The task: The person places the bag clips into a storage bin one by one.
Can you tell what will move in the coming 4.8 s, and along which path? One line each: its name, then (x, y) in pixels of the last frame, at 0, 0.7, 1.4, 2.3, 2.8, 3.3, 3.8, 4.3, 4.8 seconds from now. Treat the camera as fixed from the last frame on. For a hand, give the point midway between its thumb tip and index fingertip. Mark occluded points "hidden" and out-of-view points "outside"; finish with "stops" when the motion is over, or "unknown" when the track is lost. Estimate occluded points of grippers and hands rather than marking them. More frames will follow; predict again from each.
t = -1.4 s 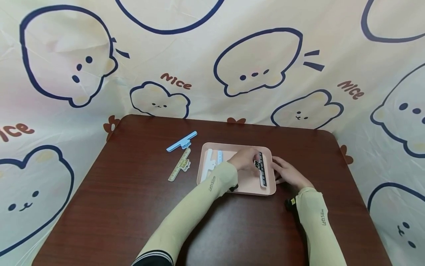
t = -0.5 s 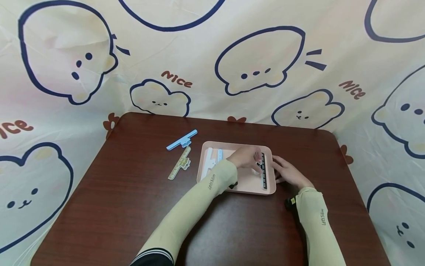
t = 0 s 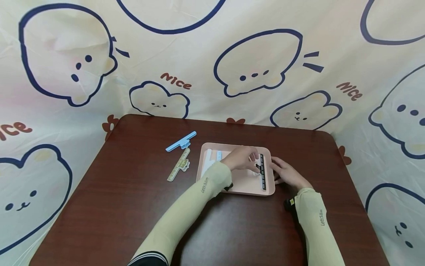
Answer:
left hand: (254, 165) (233, 150) (194, 143) (185, 165) (187, 166) (181, 161) (173, 155) (174, 164) (174, 163)

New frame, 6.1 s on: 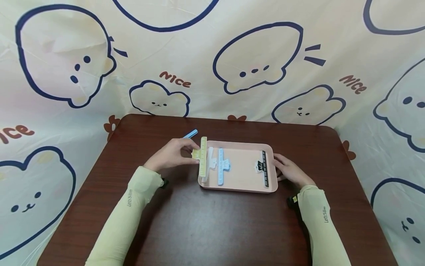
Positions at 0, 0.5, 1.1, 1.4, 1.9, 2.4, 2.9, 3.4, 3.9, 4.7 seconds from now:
yellow bag clip: (203, 157) (214, 157) (231, 157) (238, 158) (243, 161) (245, 164) (247, 167) (248, 168) (252, 168) (253, 168)
left hand: (195, 157) (207, 157) (223, 158) (229, 159) (235, 162) (239, 165) (240, 167) (240, 169) (244, 170) (245, 169)

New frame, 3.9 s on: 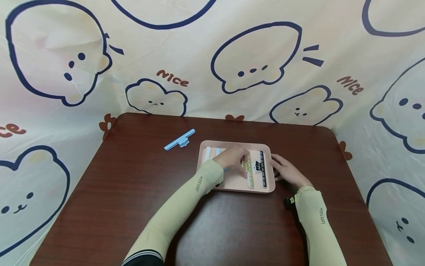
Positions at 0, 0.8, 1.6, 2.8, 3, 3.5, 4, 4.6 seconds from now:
left hand: (242, 170) (243, 169) (225, 144) (179, 148) (181, 147) (180, 143) (181, 145) (179, 138)

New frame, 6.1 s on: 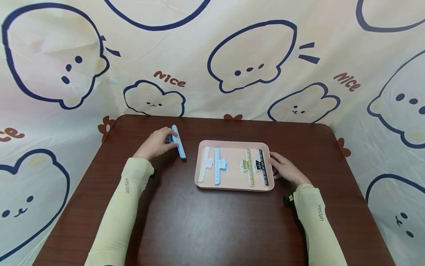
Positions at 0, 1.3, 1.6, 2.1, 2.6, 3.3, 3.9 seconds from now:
blue bag clip: (178, 141) (205, 143) (212, 147) (224, 152) (228, 157) (233, 163) (236, 165)
left hand: (173, 140) (196, 142) (205, 146) (215, 152) (221, 157) (227, 163) (231, 165)

